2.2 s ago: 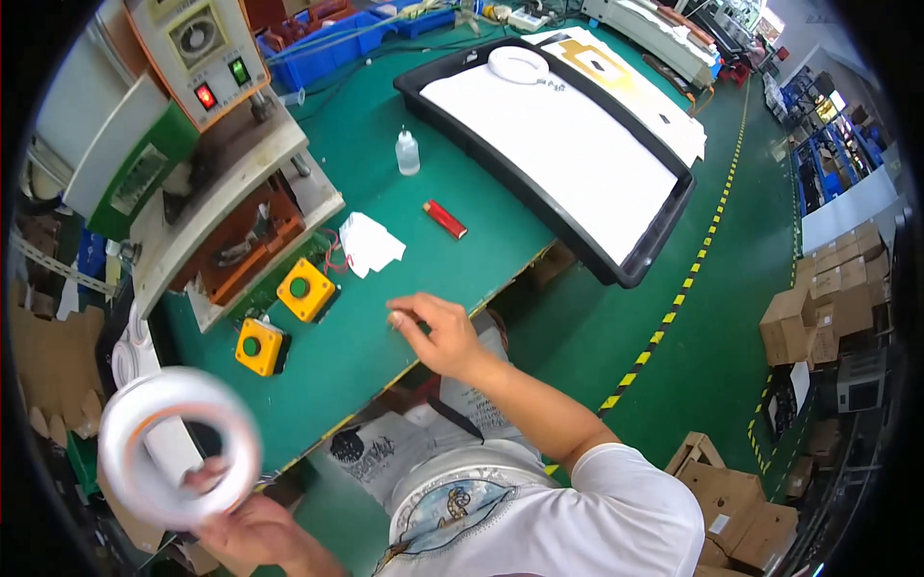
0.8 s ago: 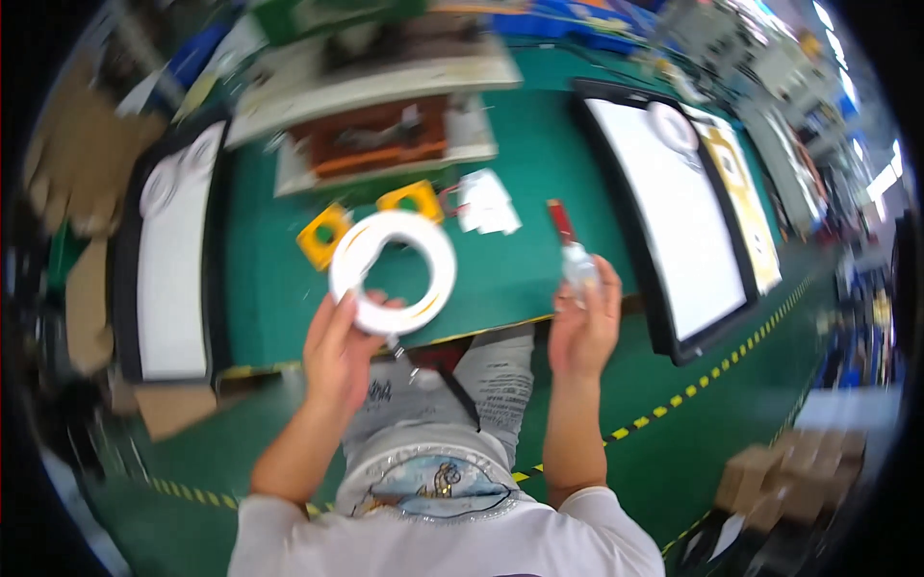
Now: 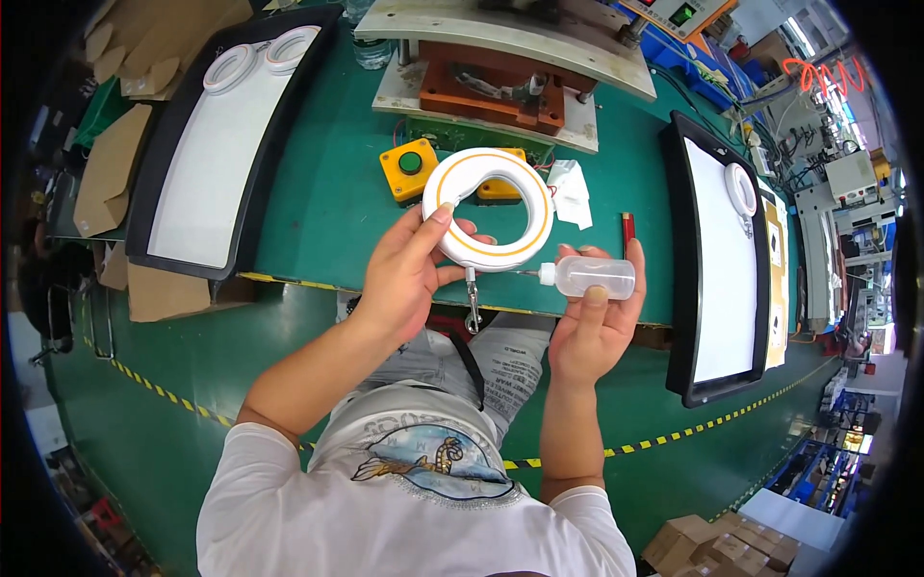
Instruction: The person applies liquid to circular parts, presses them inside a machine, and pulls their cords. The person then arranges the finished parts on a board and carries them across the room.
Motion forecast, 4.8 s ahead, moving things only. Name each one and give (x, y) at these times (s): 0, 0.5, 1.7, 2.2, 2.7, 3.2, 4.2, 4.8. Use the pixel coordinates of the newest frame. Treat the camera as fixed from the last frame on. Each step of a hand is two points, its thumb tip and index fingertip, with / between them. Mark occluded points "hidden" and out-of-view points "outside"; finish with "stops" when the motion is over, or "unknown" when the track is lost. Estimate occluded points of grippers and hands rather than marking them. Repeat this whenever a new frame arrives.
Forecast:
small clear squeeze bottle: (593, 277) (580, 271) (616, 274) (597, 264) (596, 263) (621, 268) (552, 286) (659, 253)
left hand: (439, 210)/(461, 205) (442, 213)/(463, 207) (432, 207)/(457, 208) (425, 205)/(456, 205) (432, 205)/(459, 206) (438, 217)/(458, 211) (452, 229)/(463, 215) (431, 228)/(456, 217)
right hand: (600, 287)/(634, 245) (583, 280)/(619, 239) (623, 282)/(650, 241) (609, 270)/(628, 230) (605, 267)/(625, 227) (631, 273)/(651, 239) (543, 296)/(596, 252) (683, 256)/(679, 227)

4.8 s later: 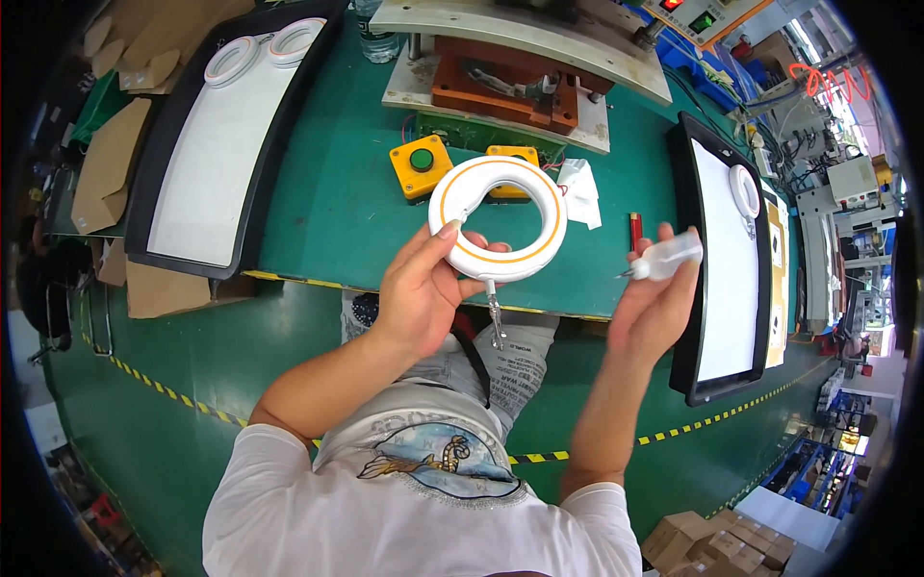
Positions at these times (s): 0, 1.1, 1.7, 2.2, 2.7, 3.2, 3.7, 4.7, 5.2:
white ring-shaped retractable leash: (497, 218) (498, 183) (517, 124) (512, 89) stops
white ring-shaped retractable leash: (294, 40) (294, 40) (294, 40) (294, 40) (294, 40) (294, 40) (294, 40) (298, 41) (237, 85)
small clear squeeze bottle: (668, 257) (657, 178) stops
left hand: (445, 228)/(470, 216) (448, 199)/(464, 180) (442, 141)/(445, 109) (476, 90)/(463, 89) (491, 114)/(466, 82) (419, 212)/(424, 163) (416, 204)/(420, 166) (281, 79)/(296, 50) (231, 131)/(240, 85)
right hand: (692, 260)/(688, 231) (579, 220)/(587, 184) (569, 139)/(577, 117) (554, 82)/(555, 72) (542, 82)/(543, 74) (514, 208)/(532, 177) (498, 206)/(516, 170) (493, 270)/(504, 245) (491, 273)/(503, 247)

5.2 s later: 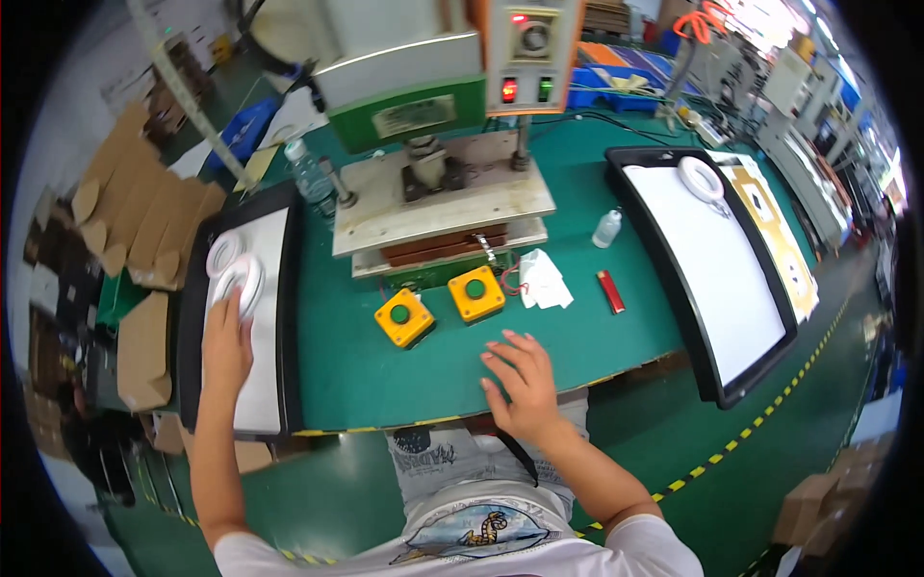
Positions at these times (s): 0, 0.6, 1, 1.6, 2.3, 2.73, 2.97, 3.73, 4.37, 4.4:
white ring-shaped retractable leash: (238, 287) (476, 369) (509, 405) (339, 361) (437, 354) (440, 330) (450, 330) stops
small clear squeeze bottle: (608, 228) (608, 228) (608, 228) (608, 228) (612, 228) (584, 354) (572, 359) (550, 348) (541, 348) (541, 348)
left hand: (247, 323)/(240, 287) (473, 428)/(481, 398) (465, 404)/(473, 369) (341, 432)/(326, 389) (393, 375)/(407, 359) (398, 344)/(416, 330) (408, 342)/(426, 328) (414, 346)/(430, 332) stops
right hand: (490, 381)/(489, 358) (497, 375)/(489, 341) (529, 380)/(505, 361) (616, 308)/(607, 296) (606, 236)/(622, 223) (593, 365)/(603, 334) (582, 371)/(593, 333) (558, 354)/(580, 300) (548, 351)/(567, 299) (548, 351)/(566, 299)

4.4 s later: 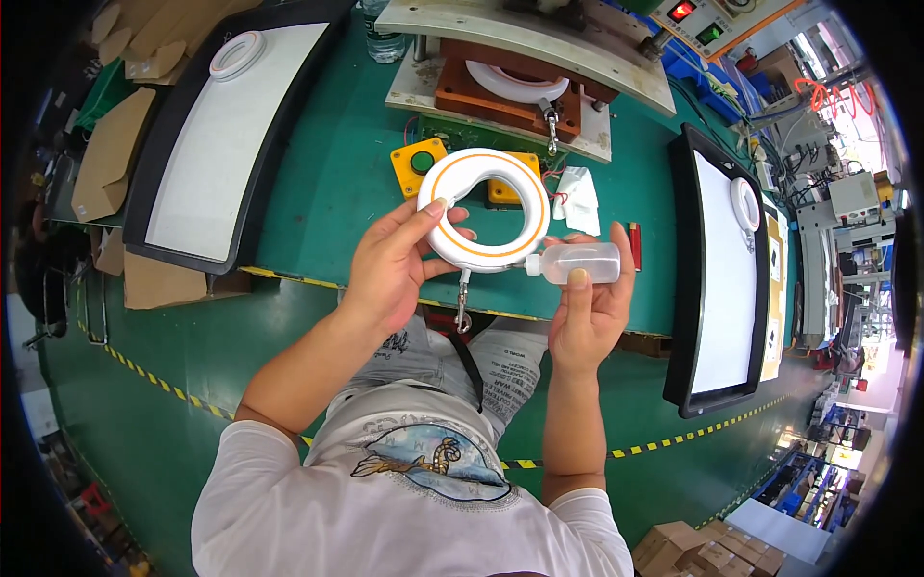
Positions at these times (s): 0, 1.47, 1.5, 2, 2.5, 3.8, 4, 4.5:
white ring-shaped retractable leash: (484, 209) (489, 217) (489, 217) (481, 211) (472, 205) (483, 202) (473, 201) (432, 217)
small clear squeeze bottle: (579, 264) (601, 252) (601, 252) (598, 251) (617, 265) (605, 277) (651, 246) (651, 213)
right hand: (579, 271)/(615, 228) (614, 261)/(629, 220) (613, 261)/(629, 220) (604, 256)/(624, 218) (627, 269)/(645, 236) (620, 289)/(639, 245) (673, 252)/(664, 221) (638, 174)/(644, 173)

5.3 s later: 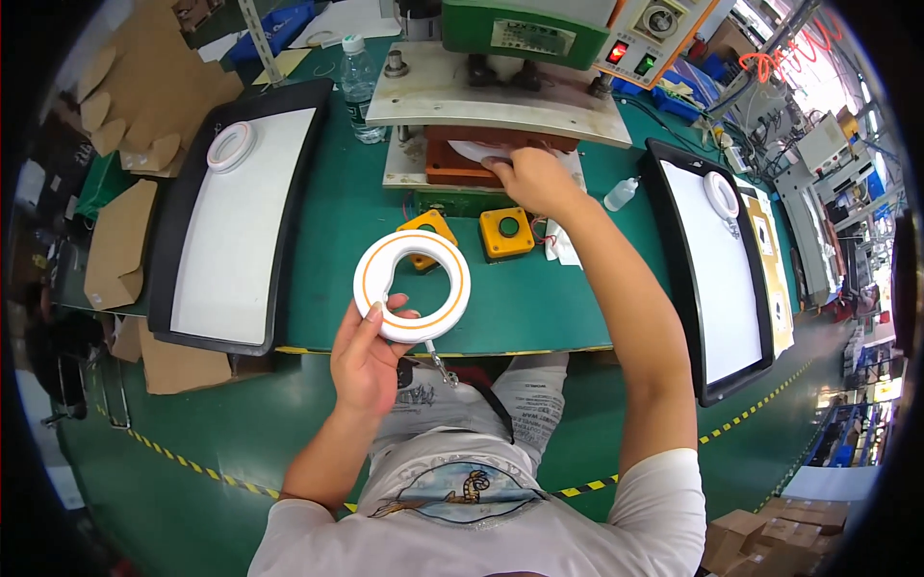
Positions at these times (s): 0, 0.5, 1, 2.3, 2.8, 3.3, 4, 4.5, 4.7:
white ring-shaped retractable leash: (488, 150) (558, 271) (547, 299) (548, 305) (548, 305) (548, 305) (530, 298) (485, 320) (479, 322)
white ring-shaped retractable leash: (411, 286) (390, 263) (479, 248) (487, 154) (487, 153) (487, 153) hidden hidden hidden
left hand: (373, 310)/(383, 284) (344, 292)/(359, 265) (440, 264)/(448, 241) (468, 163)/(455, 162) (474, 203)/(446, 157) (427, 274)/(421, 235) (428, 317)/(419, 274) (470, 335)/(471, 310) (461, 331)/(471, 313)
right hand: (490, 166)/(512, 171) (559, 328)/(561, 298) (556, 315)/(563, 283) (525, 141)/(520, 127) (531, 152)/(529, 140) (498, 262)/(507, 230) (530, 329)/(547, 300) (502, 378)/(508, 346) (494, 380)/(500, 347)

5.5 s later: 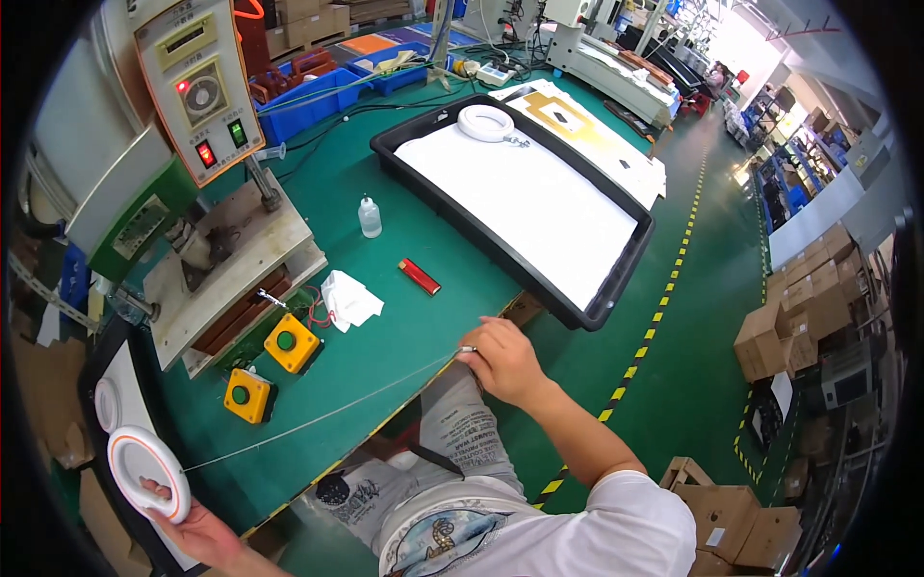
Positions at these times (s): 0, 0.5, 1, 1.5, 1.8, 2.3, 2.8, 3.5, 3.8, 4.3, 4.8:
white ring-shaped retractable leash: (149, 473) (314, 420) (566, 234) (551, 153) (549, 162) (539, 165) stops
white ring-shaped retractable leash: (107, 404) (107, 404) (107, 404) (107, 404) (107, 404) (107, 404) (107, 404) (117, 426) (131, 452) (303, 428) (346, 433)
left hand: (155, 510)/(147, 484) (293, 452)/(300, 421) (316, 432)/(313, 411) (330, 435)/(318, 413) (335, 438)/(323, 418) (324, 447)/(311, 423) (135, 419)/(121, 411) (131, 442)/(119, 423) (163, 471)/(138, 447) (349, 474)/(321, 441) (315, 464)/(316, 437)
right hand: (456, 361)/(462, 352) (357, 473)/(335, 448) (547, 308)/(545, 298) (555, 171)/(563, 158) (555, 184)/(557, 165) (524, 220)/(524, 189) (361, 419)/(347, 413) (349, 409)/(339, 396) (341, 421)/(326, 407) (345, 411)/(324, 383) (367, 370)/(351, 378)

